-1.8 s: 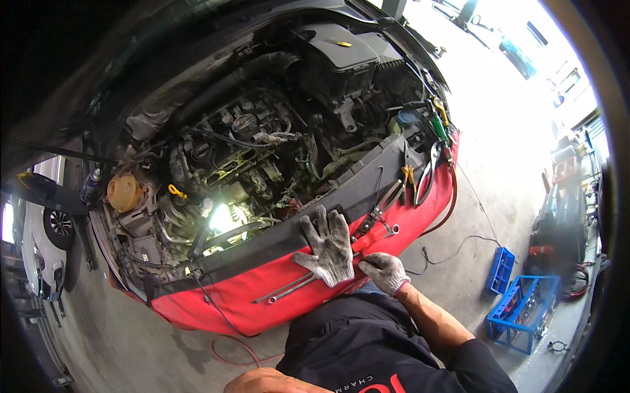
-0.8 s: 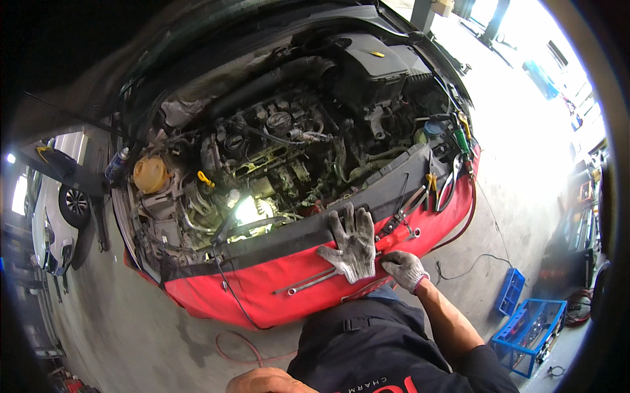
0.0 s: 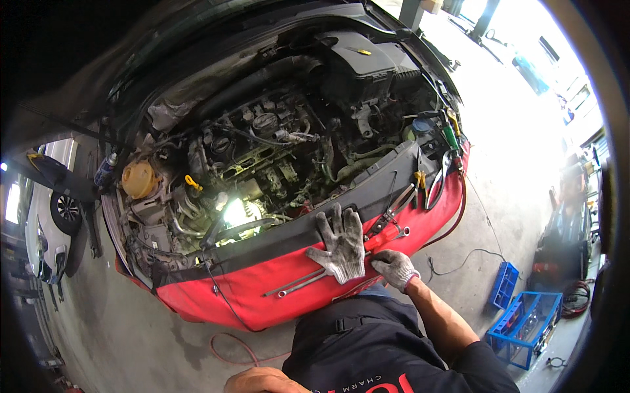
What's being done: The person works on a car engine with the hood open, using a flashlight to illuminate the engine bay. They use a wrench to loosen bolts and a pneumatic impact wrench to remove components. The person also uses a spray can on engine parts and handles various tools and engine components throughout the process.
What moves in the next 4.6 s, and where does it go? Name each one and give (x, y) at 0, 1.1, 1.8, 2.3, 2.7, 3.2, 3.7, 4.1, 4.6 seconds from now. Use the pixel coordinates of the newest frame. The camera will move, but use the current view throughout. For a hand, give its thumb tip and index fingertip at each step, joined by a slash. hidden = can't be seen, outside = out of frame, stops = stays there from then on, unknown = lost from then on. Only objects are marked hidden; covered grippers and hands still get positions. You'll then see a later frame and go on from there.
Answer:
smartphone: hidden outside outside outside outside outside (164, 304) (161, 287) (167, 285)
left hand: outside outside/(304, 386) outside outside/(320, 392) outside/(329, 387) outside/(316, 376) (195, 329)/(187, 308) (181, 298)/(173, 290) (192, 296)/(173, 288)
right hand: (376, 264)/(376, 261) (384, 253)/(394, 262) (385, 254)/(394, 262) (380, 256)/(389, 263) (382, 257)/(391, 264) (380, 256)/(390, 264) (380, 255)/(390, 262) stops

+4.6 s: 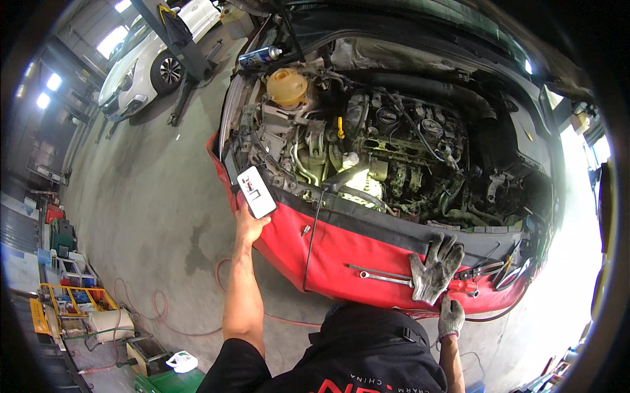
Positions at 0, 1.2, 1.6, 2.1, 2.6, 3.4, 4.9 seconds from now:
dirty grey work glove: (434, 271) (423, 260) (423, 271) (360, 235) (342, 217) (355, 235) (352, 243)
left hand: (267, 217)/(254, 198) (430, 286)/(420, 281) (400, 263)/(397, 254) (358, 229)/(369, 254) (332, 214)/(333, 244) (391, 221)/(396, 247) (377, 216)/(378, 202)
right hand: (447, 297)/(446, 308) (426, 292)/(432, 280) (442, 277)/(449, 277) (373, 278)/(377, 277) (371, 259)/(374, 259) (351, 278)/(358, 274) (341, 305)/(346, 303)

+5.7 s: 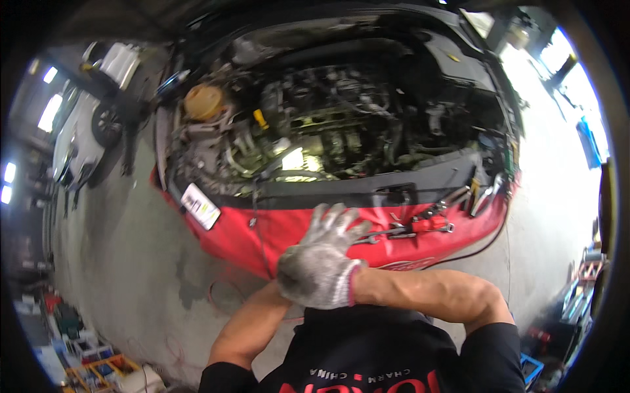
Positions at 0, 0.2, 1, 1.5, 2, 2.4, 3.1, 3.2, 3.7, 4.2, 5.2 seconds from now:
green pneumatic ratchet wrench with air hose: (509, 157) (509, 157) (512, 161) (512, 162) (515, 176) (454, 250) (407, 273) (408, 270) (452, 215) (370, 159) (370, 179)
left hand: (362, 259)/(365, 226) (349, 243)/(346, 222) (243, 222)/(241, 214) (221, 253)/(220, 247) (363, 216)/(374, 212) (365, 210)/(376, 205) (341, 202)/(354, 201) (342, 199)/(355, 198) (392, 153)/(399, 152) (331, 137)/(338, 143) (333, 153)/(336, 161)
right hand: (298, 274)/(298, 266) (295, 296)/(290, 285) (507, 171)/(514, 172) (504, 165)/(508, 159) (506, 196)/(501, 184) (444, 274)/(436, 245) (406, 283)/(399, 254) (409, 280)/(401, 255) (463, 221)/(462, 207) (367, 158)/(367, 156) (360, 169)/(359, 166)

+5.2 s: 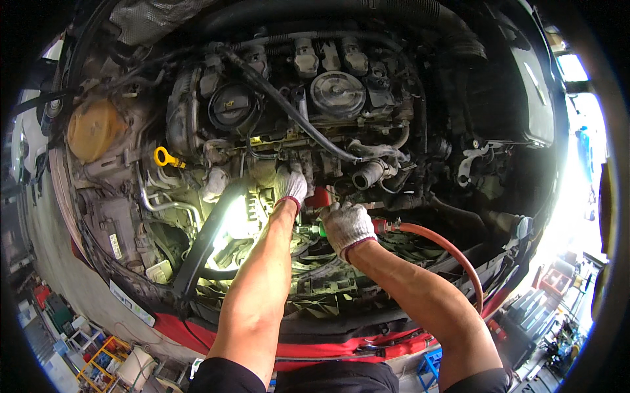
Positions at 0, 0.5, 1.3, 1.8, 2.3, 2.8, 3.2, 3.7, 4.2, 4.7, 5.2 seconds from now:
green pneumatic ratchet wrench with air hose: (340, 229) (336, 221) (337, 222) (335, 222) (337, 222) (337, 222) (338, 222) (338, 223) (338, 222) (336, 224) (366, 236)
left hand: (288, 163)/(292, 170) (298, 190)/(288, 198) (304, 190)/(294, 198) (304, 190)/(297, 197) (303, 188)/(290, 192) (304, 188)/(294, 195) (303, 189)/(292, 195) (304, 190)/(292, 196) (290, 169)/(291, 181) (284, 167)/(278, 175) (322, 170)/(324, 180)
right hand: (326, 222)/(326, 213) (330, 219)/(330, 214) (330, 225)/(329, 218) (329, 225)/(329, 219) (330, 225)/(330, 217) (330, 225)/(330, 218) (329, 227)/(329, 220) (328, 226)/(329, 220) (328, 225)/(329, 222) (326, 228)/(327, 227) (362, 235)/(361, 225)

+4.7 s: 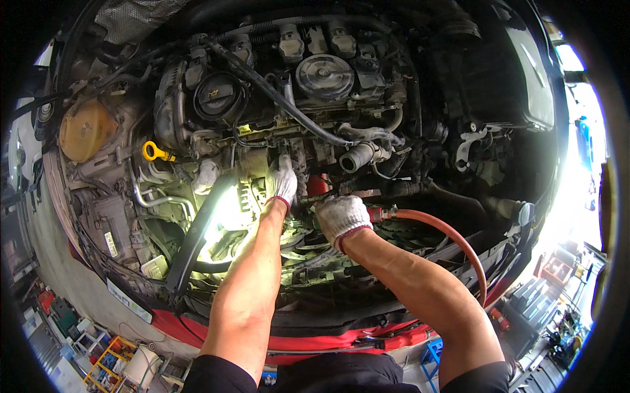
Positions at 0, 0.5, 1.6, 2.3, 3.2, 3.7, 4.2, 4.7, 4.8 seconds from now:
green pneumatic ratchet wrench with air hose: (340, 212) (370, 225) (377, 220) (376, 217) stops
left hand: (287, 154)/(282, 163) (325, 157)/(328, 167) (334, 158)/(332, 156) (340, 160)/(336, 158) (349, 187)/(341, 193) stops
right hand: (329, 217)/(330, 215) (366, 224)/(365, 214) (371, 219)/(371, 216) stops

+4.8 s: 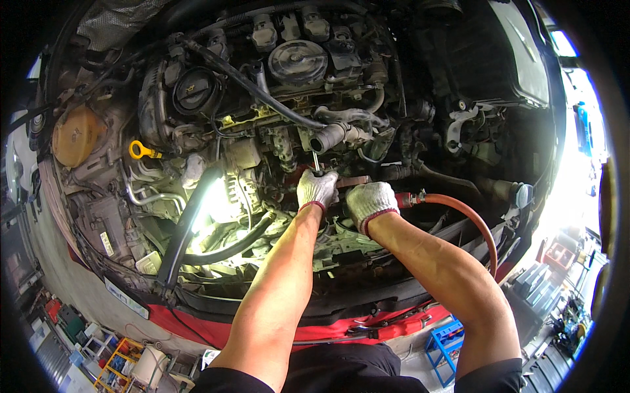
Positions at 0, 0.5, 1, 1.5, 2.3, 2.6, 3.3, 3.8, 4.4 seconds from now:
green pneumatic ratchet wrench with air hose: (366, 199) (366, 207) (364, 213) (356, 216) (348, 205) (345, 205) (343, 202) (352, 201) (350, 202)
left hand: (335, 172)/(326, 177) (321, 143)/(315, 146) (317, 136)/(323, 143) (308, 152)/(306, 156) (301, 152)/(307, 165) (299, 155)/(302, 166) (307, 165)/(298, 183) (313, 176)/(304, 182) (312, 172)/(304, 183)
right hand: (358, 202)/(360, 201) (359, 205)/(361, 204) (361, 209)/(363, 207) (354, 214)/(354, 212) (339, 208)/(339, 207) (337, 209)/(338, 207) (334, 206)/(335, 205) (345, 207)/(343, 203) (341, 208)/(342, 204)

